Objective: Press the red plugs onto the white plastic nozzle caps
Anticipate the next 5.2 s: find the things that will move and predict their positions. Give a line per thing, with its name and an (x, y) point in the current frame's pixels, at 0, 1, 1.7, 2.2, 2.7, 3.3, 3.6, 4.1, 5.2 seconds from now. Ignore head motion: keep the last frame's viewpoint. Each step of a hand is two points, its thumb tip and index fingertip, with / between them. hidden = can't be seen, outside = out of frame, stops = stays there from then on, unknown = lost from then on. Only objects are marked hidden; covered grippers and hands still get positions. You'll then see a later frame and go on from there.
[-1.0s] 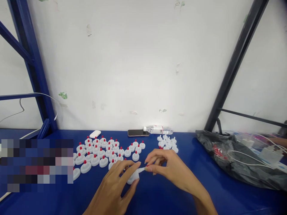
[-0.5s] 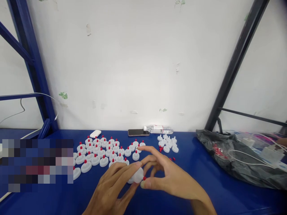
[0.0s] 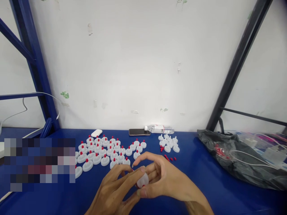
white nozzle cap: (143, 181) (140, 189) (136, 183) stops
white nozzle cap: (176, 149) hidden (176, 148) (178, 154) (137, 183) (134, 176) (136, 175) (137, 178) (138, 179)
red plug: hidden hidden hidden hidden hidden (173, 159) hidden hidden (149, 165)
left hand: (141, 185)/(144, 171) (139, 193)/(149, 177) (135, 185)/(147, 176) (137, 182)/(148, 169) (137, 183)/(148, 173) (136, 179)/(143, 162) (135, 176)/(142, 164) (138, 178)/(145, 168) (139, 180)/(146, 169)
right hand: (140, 201)/(134, 166) (171, 145)/(169, 142) (182, 153)/(174, 144) (179, 149)/(175, 147) (142, 172)/(138, 172) (176, 160)/(173, 159) (178, 162)/(177, 161) (179, 162)/(178, 162) (150, 165)/(151, 163)

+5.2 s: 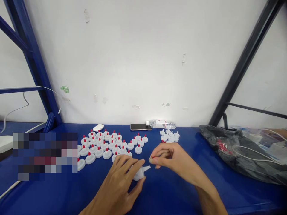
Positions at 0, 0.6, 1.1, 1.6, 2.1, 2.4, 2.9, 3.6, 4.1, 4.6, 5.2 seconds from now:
white nozzle cap: (140, 173) (137, 171) (137, 169) (144, 179) (147, 181) (147, 181) (150, 172) (153, 164) (149, 164) stops
red plug: (150, 159) (144, 162) (146, 169) (149, 185) (151, 190) (150, 189) (153, 172) (157, 158) (150, 159) stops
white nozzle cap: hidden hidden hidden hidden hidden hidden hidden hidden hidden (180, 154) (143, 174)
left hand: (141, 174)/(147, 163) (139, 171)/(143, 158) (137, 169)/(144, 158) (143, 178)/(150, 172) (142, 179)/(151, 173) (142, 178)/(152, 172) (132, 174)/(148, 166) (140, 171)/(142, 159) (136, 169)/(143, 163) (136, 170)/(144, 164) (143, 177)/(148, 164)
right hand: (151, 159)/(153, 158) (143, 165)/(145, 161) (143, 178)/(148, 171) (148, 210)/(134, 159) outside/(135, 175) outside/(135, 174) (143, 186)/(132, 166) (151, 160)/(152, 162) (179, 150)/(169, 138) (184, 149)/(176, 144) (156, 156)/(151, 153)

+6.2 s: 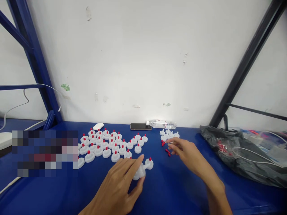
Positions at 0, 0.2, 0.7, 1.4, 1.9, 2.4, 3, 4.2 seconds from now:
white nozzle cap: (139, 172) (139, 171) (138, 169) (140, 169) (159, 148) (150, 153) stops
red plug: (169, 148) (152, 152) (147, 170) (141, 175) (147, 160) (151, 149) stops
white nozzle cap: hidden hidden hidden hidden hidden hidden (172, 142) (143, 175)
left hand: (139, 174)/(146, 158) (139, 173)/(145, 156) (137, 170)/(140, 159) (135, 171)/(139, 162) (130, 168)/(137, 156) (131, 168)/(139, 158) (133, 169)/(142, 161) (143, 177)/(149, 168)
right hand: (169, 145)/(166, 147) (154, 150)/(151, 152) (145, 176)/(145, 168) (136, 188)/(129, 162) (156, 147)/(158, 150) (165, 145)/(161, 145) (175, 139)/(175, 142) (171, 155)/(170, 157)

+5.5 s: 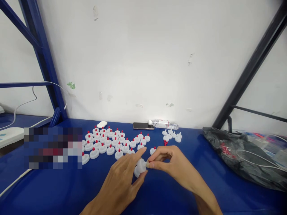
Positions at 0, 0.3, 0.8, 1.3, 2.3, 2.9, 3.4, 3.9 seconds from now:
white nozzle cap: hidden hidden hidden hidden (140, 173) (141, 163) stops
white nozzle cap: (140, 167) (140, 168) (142, 169) (142, 169) (164, 155) (156, 159) stops
red plug: (148, 164) (147, 167) (145, 170) (142, 172) (164, 149) (160, 152) (157, 154) (158, 154)
left hand: (143, 168)/(146, 150) (142, 168)/(145, 151) (140, 169)/(147, 157) (140, 169)/(146, 159) (145, 179)/(146, 186) (142, 177)/(146, 179) stops
right hand: (146, 165)/(148, 164) (147, 168)/(145, 168) (142, 177)/(136, 153) (140, 181)/(138, 158) (164, 149)/(162, 152) (158, 153)/(156, 156) (158, 151)/(156, 155) (159, 149)/(158, 153)

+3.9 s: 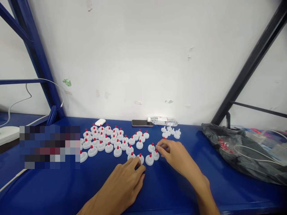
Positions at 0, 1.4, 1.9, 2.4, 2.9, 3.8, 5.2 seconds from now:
white nozzle cap: hidden (147, 169) (146, 169) (145, 169) (144, 165) (146, 164) (159, 149)
red plug: hidden hidden (169, 147) (162, 144) (151, 157) (146, 169) (160, 145)
left hand: (141, 174)/(145, 175) (147, 176)/(150, 161) (141, 174)/(151, 162) (141, 172)/(151, 159) (141, 168)/(146, 154) (140, 169)/(147, 160) (137, 168)/(150, 160)
right hand: (158, 146)/(156, 150) (150, 159)/(150, 162) (172, 145)/(170, 144) (163, 146)/(160, 144) (147, 163)/(149, 160) (140, 178)/(134, 151) (167, 133)/(166, 131)

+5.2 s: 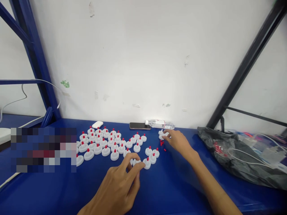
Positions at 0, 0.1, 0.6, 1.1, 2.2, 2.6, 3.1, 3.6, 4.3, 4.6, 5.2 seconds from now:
white nozzle cap: (161, 137) (162, 139) (157, 140) (139, 168) (137, 165) (135, 167) (132, 167) (132, 162) (132, 161) (134, 161) (154, 137)
red plug: (165, 150) (165, 150) (165, 150) (165, 150) (143, 164) hidden hidden hidden hidden hidden hidden
left hand: (135, 172)/(148, 164) (135, 172)/(148, 164) (140, 173)/(144, 156) (140, 170)/(145, 161) (138, 167)/(141, 156) (137, 168)/(136, 162) (132, 166)/(133, 159) (137, 164)/(129, 149) (135, 164)/(130, 153) (133, 165)/(132, 154) (130, 166)/(137, 159)
right hand: (165, 136)/(164, 135) (165, 134)/(164, 134) (160, 138)/(159, 142) (169, 147)/(167, 147) (142, 158)/(142, 157) (134, 157)/(129, 151) (127, 162)/(134, 155) (132, 153)/(133, 157) (132, 163)/(124, 154) (133, 161)/(128, 152) (154, 133)/(153, 135)

